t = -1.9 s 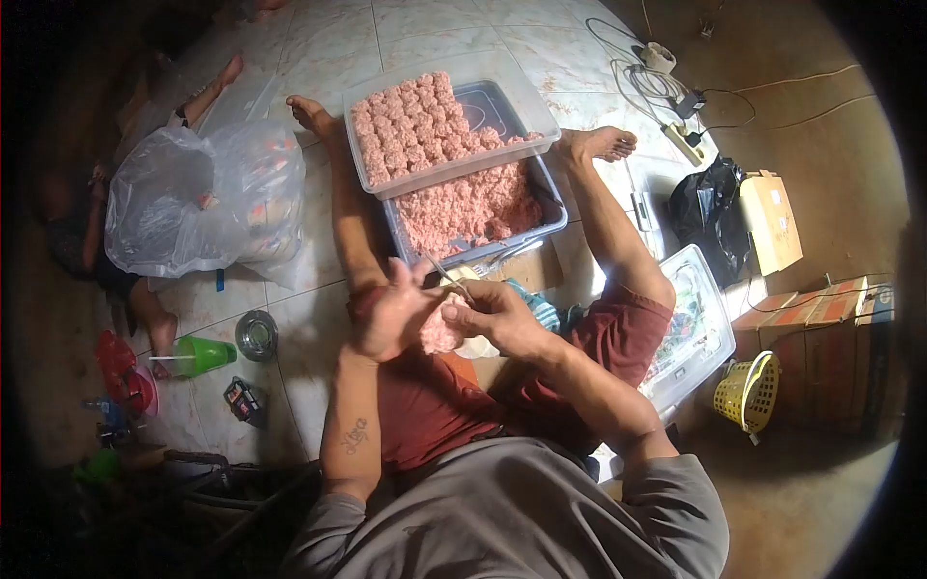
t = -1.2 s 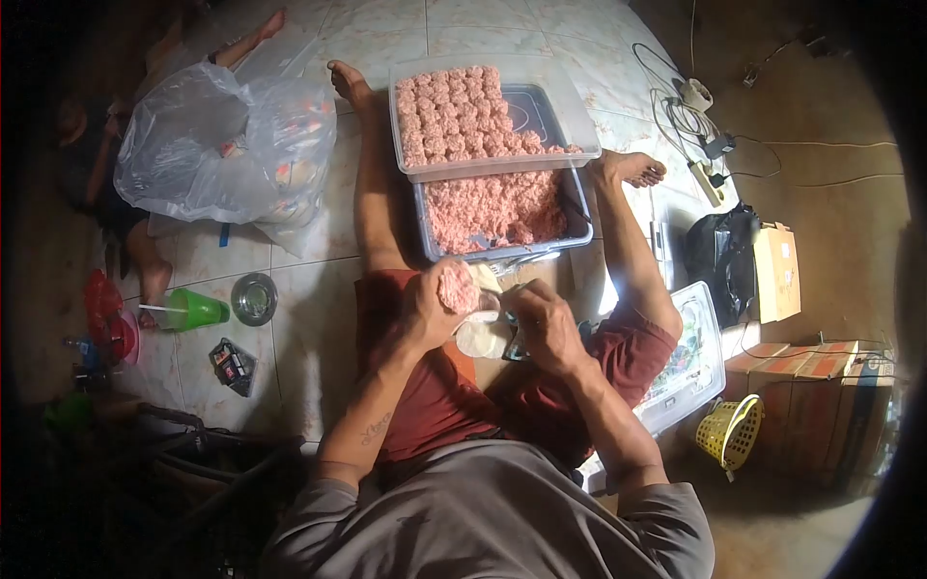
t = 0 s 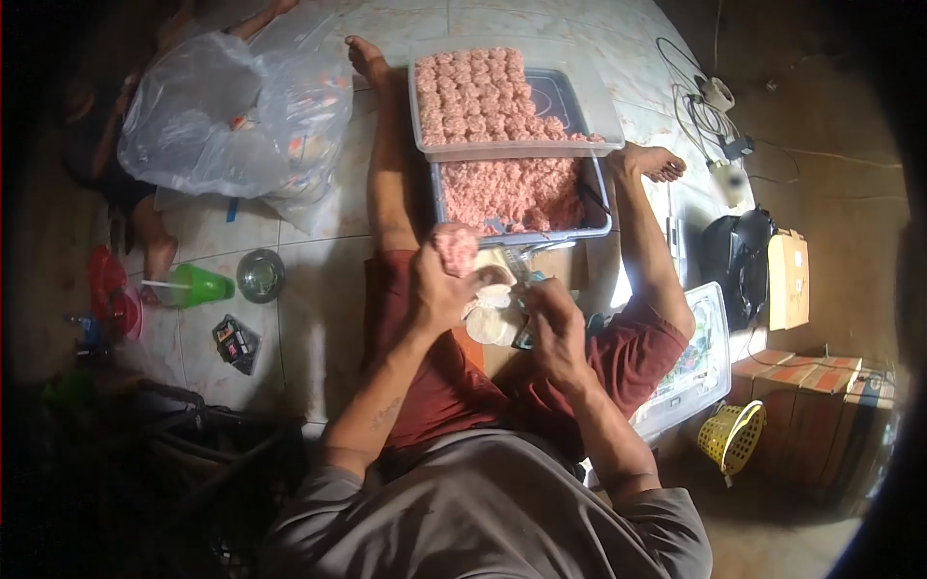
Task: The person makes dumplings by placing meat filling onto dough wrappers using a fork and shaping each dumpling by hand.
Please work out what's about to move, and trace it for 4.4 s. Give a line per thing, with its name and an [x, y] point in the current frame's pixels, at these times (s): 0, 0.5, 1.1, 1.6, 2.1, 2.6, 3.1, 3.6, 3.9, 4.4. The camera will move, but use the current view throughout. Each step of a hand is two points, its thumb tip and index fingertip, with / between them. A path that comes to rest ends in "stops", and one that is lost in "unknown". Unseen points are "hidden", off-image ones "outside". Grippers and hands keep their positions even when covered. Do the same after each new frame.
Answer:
metal fork: [521, 279] [524, 291] [504, 293] [509, 299] [513, 305] [511, 296] [545, 272] [513, 292] [534, 230] [519, 301]
meat dumpling in round wrapper: [455, 249] [469, 261] [475, 273] [483, 281] [456, 276] [485, 286] [465, 274] [481, 283] [468, 286] [479, 283]
left hand: [506, 273]/[470, 237] [502, 287]/[483, 238] [520, 308]/[495, 252] [523, 306]/[503, 271] [497, 293]/[480, 276] [511, 317]/[496, 289] [498, 304]/[487, 272] [515, 288]/[485, 270] [500, 316]/[483, 271] [505, 297]/[489, 277]
right hand: [530, 300]/[524, 293] [530, 316]/[515, 317] [507, 322]/[499, 313] [507, 311]/[501, 306] [517, 331]/[504, 326] [554, 313]/[543, 298] [569, 309]/[566, 298] [544, 315]/[537, 302] [542, 261]/[540, 265] [558, 329]/[549, 318]

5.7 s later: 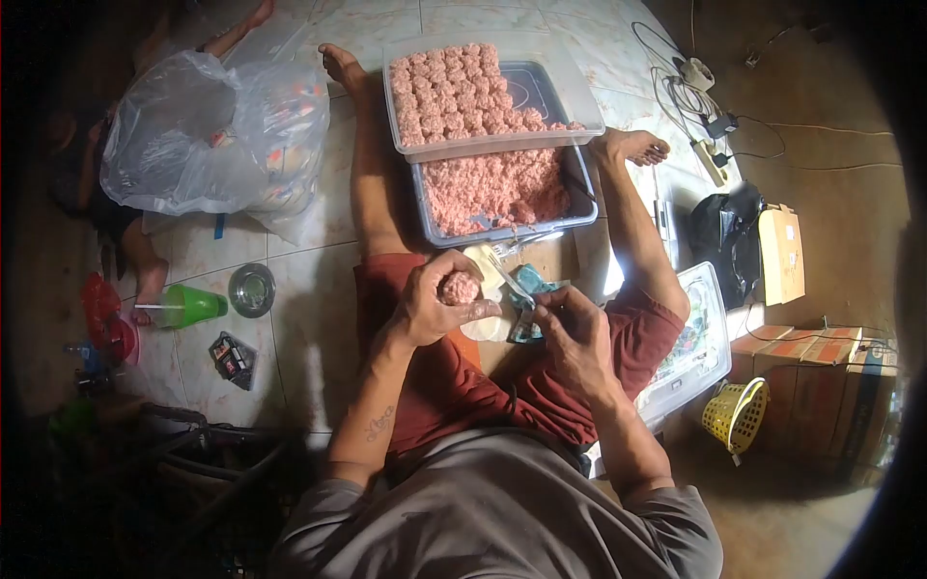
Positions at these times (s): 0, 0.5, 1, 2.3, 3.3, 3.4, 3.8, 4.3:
metal fork: [511, 282] [500, 296] [531, 275] [560, 211] [560, 180] [560, 180] [560, 180] [540, 196]
meat dumpling in round wrapper: [459, 288] [466, 290] [448, 296] [451, 253] [516, 160] [523, 150] [550, 115] [550, 115]
left hand: [493, 308]/[477, 284] [485, 296]/[470, 281] [489, 311]/[469, 294] [410, 237]/[454, 231] [345, 234]/[403, 224] [345, 235]/[403, 225] [355, 234]/[408, 226] [357, 240]/[406, 234]
right hand: [539, 307]/[537, 307] [533, 311]/[530, 302] [542, 305]/[543, 307] [584, 222]/[583, 217] [534, 104]/[538, 106] [540, 96]/[541, 98] [561, 179]/[576, 177] [568, 205]/[572, 198]

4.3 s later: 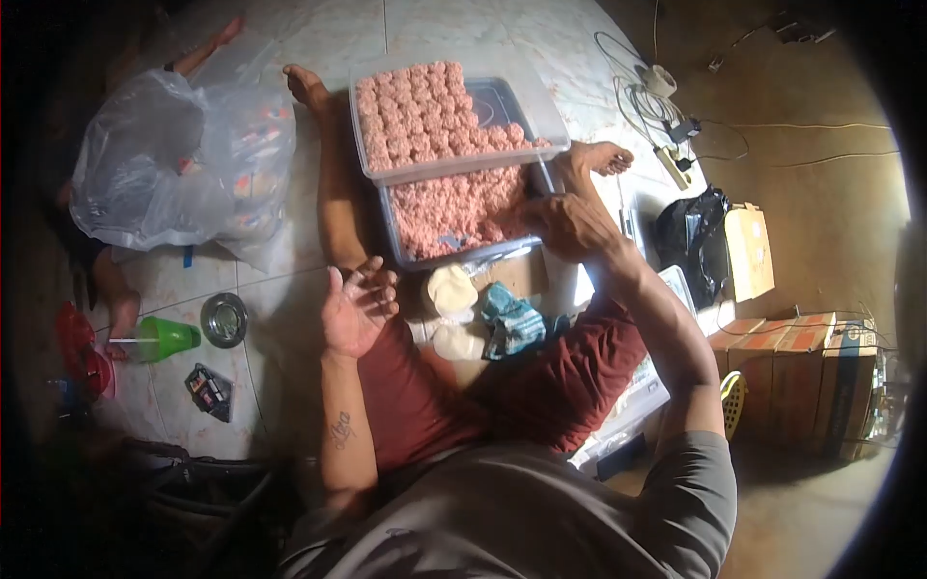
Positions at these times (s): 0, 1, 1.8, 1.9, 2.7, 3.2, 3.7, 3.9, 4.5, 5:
metal fork: [508, 216] [545, 170] [560, 182] [562, 184] [446, 211] [424, 232] [428, 240] [448, 223] [464, 253] [445, 278]
meat dumpling in round wrapper: hidden hidden [437, 313] [443, 311] [446, 309] [436, 308] [453, 317] [435, 311] [424, 248] [415, 263]
left hand: [329, 269]/[378, 260] [464, 335]/[461, 321] [438, 304]/[434, 298] [435, 297]/[433, 298] [443, 309]/[427, 285] [447, 303]/[432, 278] [455, 313]/[449, 300] [439, 300]/[441, 296] [349, 227]/[425, 205] [358, 238]/[428, 229]
right hand: [536, 222]/[540, 215] [545, 201]/[547, 197] [559, 212]/[561, 196] [558, 210]/[559, 205] [467, 206]/[465, 207] [441, 222]/[441, 224] [449, 229]/[446, 233] [474, 226]/[468, 223] [480, 275]/[467, 254] [488, 302]/[462, 281]

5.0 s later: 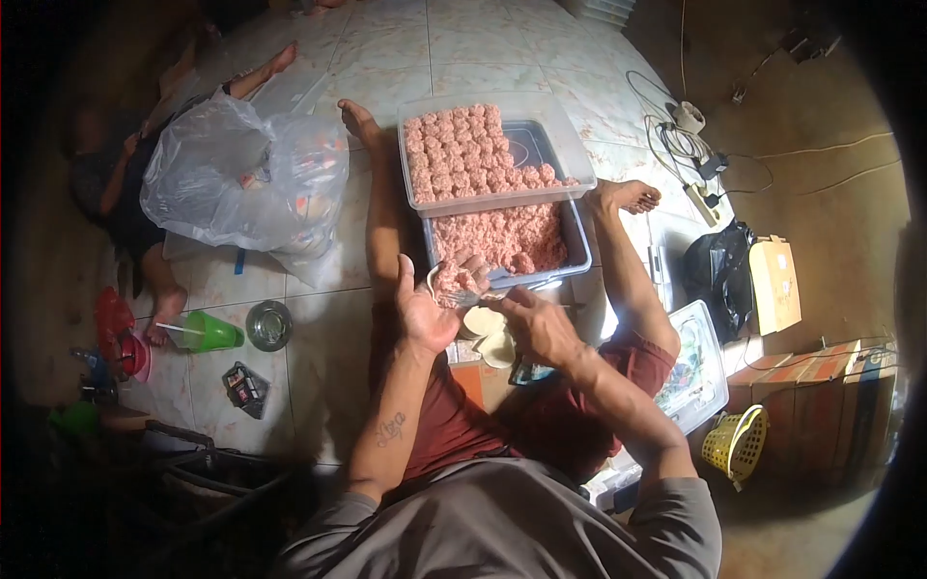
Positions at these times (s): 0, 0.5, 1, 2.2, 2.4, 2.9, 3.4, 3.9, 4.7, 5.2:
metal fork: [475, 298] [483, 277] [537, 254] [479, 278] [477, 286] [486, 280] [497, 294] [506, 306] [498, 306] [514, 317]
meat dumpling in round wrapper: [450, 285] [456, 292] [460, 301] [455, 296] [454, 294] [471, 311] [471, 299] [467, 295] [469, 304] [465, 298]
left hand: [401, 259]/[463, 256] [410, 255]/[469, 260] [419, 258]/[480, 266] [410, 267]/[471, 260] [414, 265]/[465, 259] [481, 317]/[480, 291] [502, 307]/[480, 285] [500, 310]/[480, 290] [509, 323]/[491, 293] [492, 324]/[471, 276]
right hand: [514, 324]/[491, 303] [521, 297]/[514, 279] [551, 261]/[553, 259] [516, 307]/[497, 287] [515, 310]/[505, 290] [490, 288]/[489, 268] [517, 322]/[506, 309] [520, 325]/[514, 318] [503, 346]/[489, 329] [517, 336]/[503, 340]

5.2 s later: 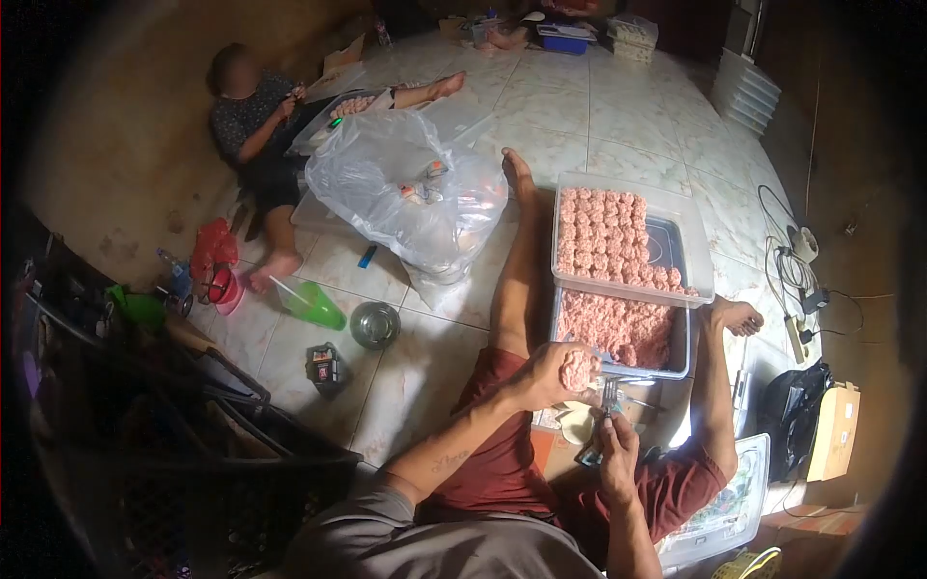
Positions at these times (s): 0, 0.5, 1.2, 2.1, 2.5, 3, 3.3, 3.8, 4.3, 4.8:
metal fork: [610, 401] [616, 402] [615, 398] [651, 358] [649, 367] [605, 380] [588, 384] [606, 384] [618, 378] [621, 380]
left hand: [593, 402]/[590, 353] [584, 404]/[579, 367] [595, 405]/[590, 382] [589, 421]/[602, 355] [553, 349]/[605, 342] [586, 389]/[581, 368] [601, 386]/[590, 367] [596, 387]/[588, 368] [587, 383]/[582, 362] [594, 376]/[583, 356]
right hand: [606, 419]/[593, 418] [612, 425]/[604, 418] [630, 431]/[631, 421] [658, 370]/[660, 365] [651, 398]/[651, 387] [624, 403]/[622, 395] [616, 405]/[615, 399] [624, 406]/[622, 400] [628, 399]/[624, 397] [634, 403]/[632, 400]

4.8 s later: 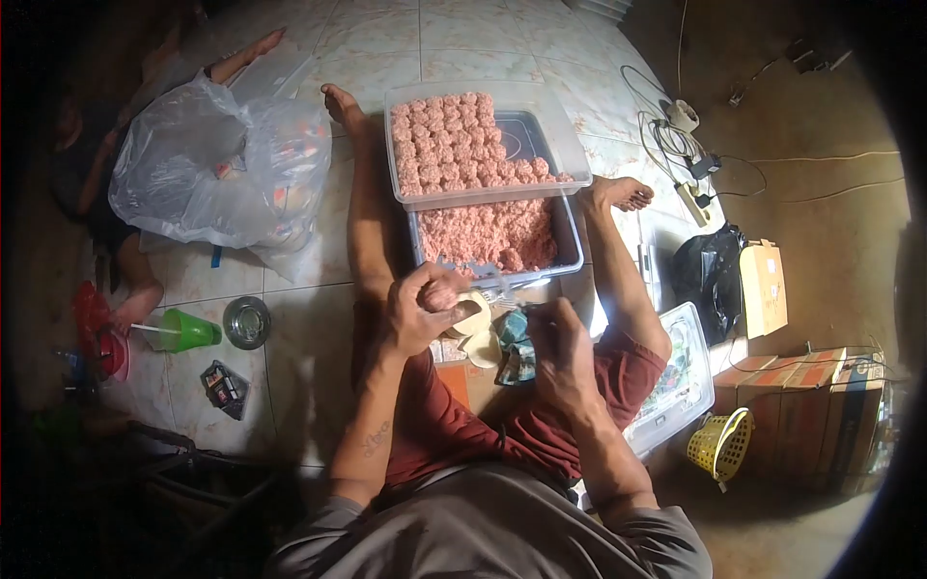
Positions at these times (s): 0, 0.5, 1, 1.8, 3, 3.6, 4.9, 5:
metal fork: [510, 295] [553, 249] [574, 219] [574, 219] [555, 220] [563, 211] [544, 266] [534, 277]
meat dumpling in round wrapper: [439, 295] [466, 282] [505, 227] [547, 166] [561, 169] stops
meat dumpling in round wrapper: hidden hidden hidden hidden hidden [496, 365] [525, 252] [511, 258]
left hand: [476, 302]/[456, 283] [491, 301]/[472, 286] [440, 277]/[445, 285] [380, 259]/[410, 273] [492, 356]/[490, 354] [509, 359]/[500, 352] [455, 228]/[525, 225] [427, 236]/[501, 221]
right hand: [533, 319]/[529, 316] [564, 258]/[565, 254] [569, 149]/[561, 142] [563, 166]/[543, 168] [553, 228]/[555, 228] [576, 215]/[575, 214] [560, 288]/[558, 274] [545, 298]/[544, 281]

